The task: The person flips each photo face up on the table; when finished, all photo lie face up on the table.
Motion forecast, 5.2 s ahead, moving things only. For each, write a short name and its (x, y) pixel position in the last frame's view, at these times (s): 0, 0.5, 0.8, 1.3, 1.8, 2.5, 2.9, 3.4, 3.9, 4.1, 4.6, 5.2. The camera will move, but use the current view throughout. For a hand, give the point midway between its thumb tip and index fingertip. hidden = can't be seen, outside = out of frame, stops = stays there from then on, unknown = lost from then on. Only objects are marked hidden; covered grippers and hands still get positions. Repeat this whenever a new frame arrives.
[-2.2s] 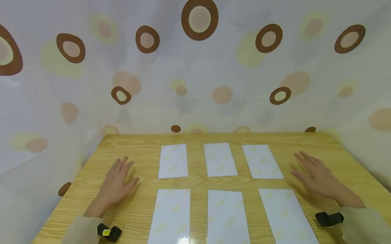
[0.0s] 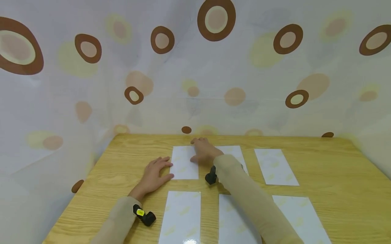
beach yoga photo: (185, 162) (183, 160) (183, 159) (185, 158) (192, 158) (190, 162) stops
left hand: (178, 168) (176, 162) (174, 157) (183, 152) (192, 166) (190, 162) (205, 160) (228, 168) (229, 171) (230, 172) (225, 158) (235, 148)
right hand: (196, 150) (195, 147) (191, 147) (187, 147) (202, 153) (207, 160) (224, 142) (238, 145) (237, 149) (241, 148) (239, 143) (234, 145)

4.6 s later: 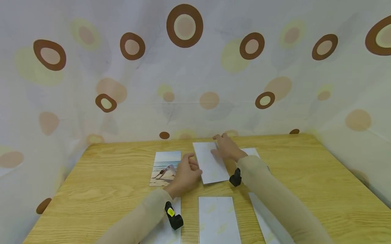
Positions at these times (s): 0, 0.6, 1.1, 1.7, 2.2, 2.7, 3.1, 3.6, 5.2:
photo of woman sitting on beach: (252, 157) (252, 157) (252, 157) (252, 157) (252, 157) (252, 157) (252, 157) (251, 163) (251, 165)
left hand: (202, 160) (211, 150) (218, 163) (212, 171) (210, 170) (225, 168) (240, 166) (246, 170) (245, 171)
right hand: (216, 145) (211, 147) (218, 148) (225, 156) (227, 154) (245, 152) (251, 153) (254, 156) (248, 145)

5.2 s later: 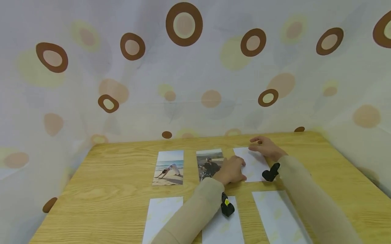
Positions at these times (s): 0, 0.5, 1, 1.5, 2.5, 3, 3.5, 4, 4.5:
photo of woman sitting on beach: (253, 164) (252, 160) (250, 159) (253, 151) (255, 162) stops
lion and elephant photo: (159, 217) (159, 217) (159, 217) (159, 217) (159, 217) (159, 217) (159, 217) (159, 217) (154, 225)
left hand: (248, 170) (248, 169) (246, 155) (259, 147) (255, 167) (230, 191) (176, 207) (165, 223) (165, 223)
right hand: (252, 143) (257, 144) (258, 143) (254, 140) (265, 154) (236, 177) (206, 198) (182, 206) (175, 209)

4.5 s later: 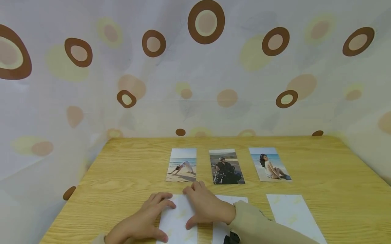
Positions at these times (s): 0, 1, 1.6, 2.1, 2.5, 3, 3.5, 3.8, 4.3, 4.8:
lion and elephant photo: (178, 220) (180, 214) (186, 211) (181, 216) (180, 221) (181, 219) (176, 216) stops
left hand: (179, 219) (178, 190) (187, 201) (186, 214) (184, 217) (189, 210) (222, 226) (228, 228) (227, 224) (228, 201)
right hand: (189, 206) (183, 193) (192, 186) (203, 203) (206, 203) (223, 196) (239, 200) (243, 202) (243, 204) (240, 202)

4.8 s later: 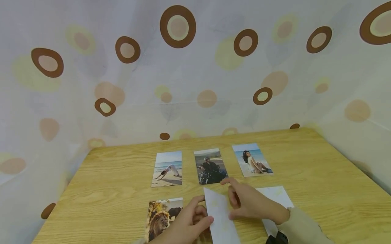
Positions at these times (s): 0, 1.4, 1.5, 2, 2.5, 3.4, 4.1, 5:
photo of doctor in white coat: (276, 199) (276, 199) (276, 199) (276, 199) (276, 199) (283, 217) (281, 211) (290, 205)
left hand: (213, 199) (224, 226) (224, 226) (236, 222) (270, 221) (276, 221) (271, 220) (294, 209)
right hand: (226, 199) (238, 207) (238, 205) (250, 198) (272, 195) (275, 195) (274, 195) (288, 168)

